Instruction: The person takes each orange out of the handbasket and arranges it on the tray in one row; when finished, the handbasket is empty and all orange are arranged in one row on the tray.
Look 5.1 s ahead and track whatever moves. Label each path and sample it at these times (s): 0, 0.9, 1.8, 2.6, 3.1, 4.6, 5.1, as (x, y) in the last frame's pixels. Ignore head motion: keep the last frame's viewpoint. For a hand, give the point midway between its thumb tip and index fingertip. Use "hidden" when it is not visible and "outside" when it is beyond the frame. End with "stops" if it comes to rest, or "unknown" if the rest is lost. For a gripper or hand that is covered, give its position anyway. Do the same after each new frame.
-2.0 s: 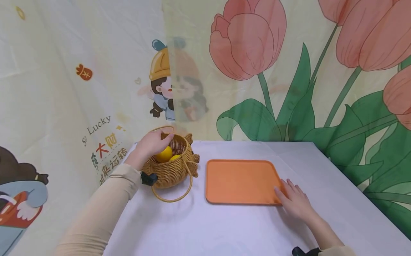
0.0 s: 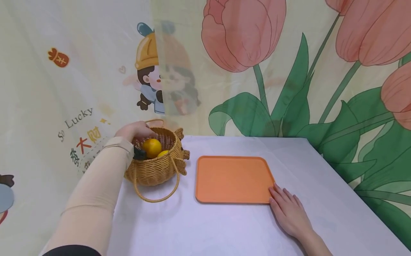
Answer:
orange: (152, 149) (154, 147) (152, 151) (152, 149) (153, 138) (171, 129) (175, 129)
left hand: (152, 136) (154, 145) (158, 148) (156, 143) (156, 131) (173, 122) (178, 122)

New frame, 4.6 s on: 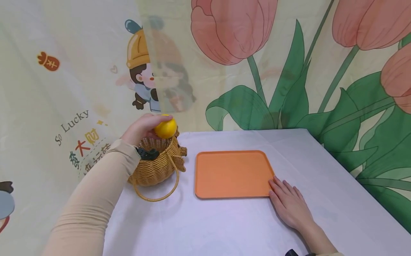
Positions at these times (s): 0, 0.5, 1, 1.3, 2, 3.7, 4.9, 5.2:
orange: (166, 127) (169, 128) (173, 128) (176, 128) (180, 129) (189, 133) (203, 139) (205, 141)
left hand: (167, 120) (172, 120) (176, 121) (178, 121) (182, 123) (192, 128) (206, 134) (209, 137)

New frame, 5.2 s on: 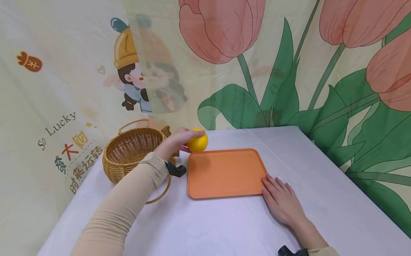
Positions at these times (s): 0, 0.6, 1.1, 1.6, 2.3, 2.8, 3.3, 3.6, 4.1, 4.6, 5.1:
orange: (197, 141) (202, 144) (207, 149) (212, 151) (224, 155) (232, 155) (236, 156) stops
left hand: (200, 137) (205, 140) (209, 144) (214, 146) (223, 150) (229, 150) (232, 150) stops

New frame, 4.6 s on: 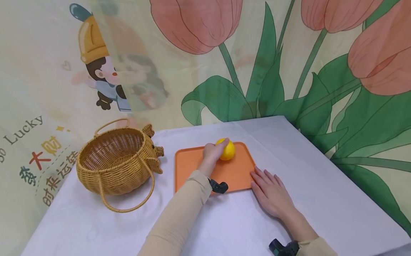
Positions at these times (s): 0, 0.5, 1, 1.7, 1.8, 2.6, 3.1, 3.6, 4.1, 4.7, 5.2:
left hand: (220, 144) (221, 143) (222, 143) (221, 142) (221, 142) (220, 142) (220, 140) (220, 140) (213, 136) (196, 120) (164, 113)

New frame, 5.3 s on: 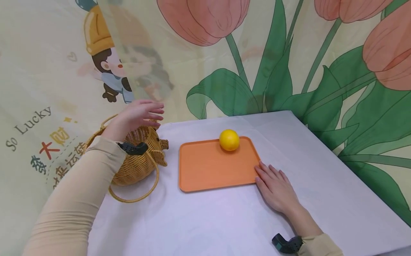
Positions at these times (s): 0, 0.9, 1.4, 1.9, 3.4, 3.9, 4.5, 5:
orange: hidden hidden hidden hidden hidden (135, 147) (127, 141) (125, 138)
left hand: (162, 105) (138, 122) (137, 140) (141, 148) unknown

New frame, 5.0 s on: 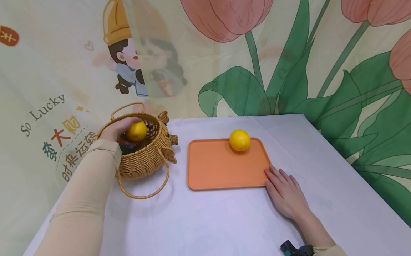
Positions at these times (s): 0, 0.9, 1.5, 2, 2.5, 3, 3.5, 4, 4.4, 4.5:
orange: (136, 132) (134, 134) (134, 136) (134, 134) (135, 131) (134, 129) (134, 127) (137, 118) (147, 111) (152, 111)
left hand: (138, 124) (136, 126) (135, 130) (136, 126) (136, 123) (135, 121) (133, 117) (136, 109) (145, 103) (152, 102)

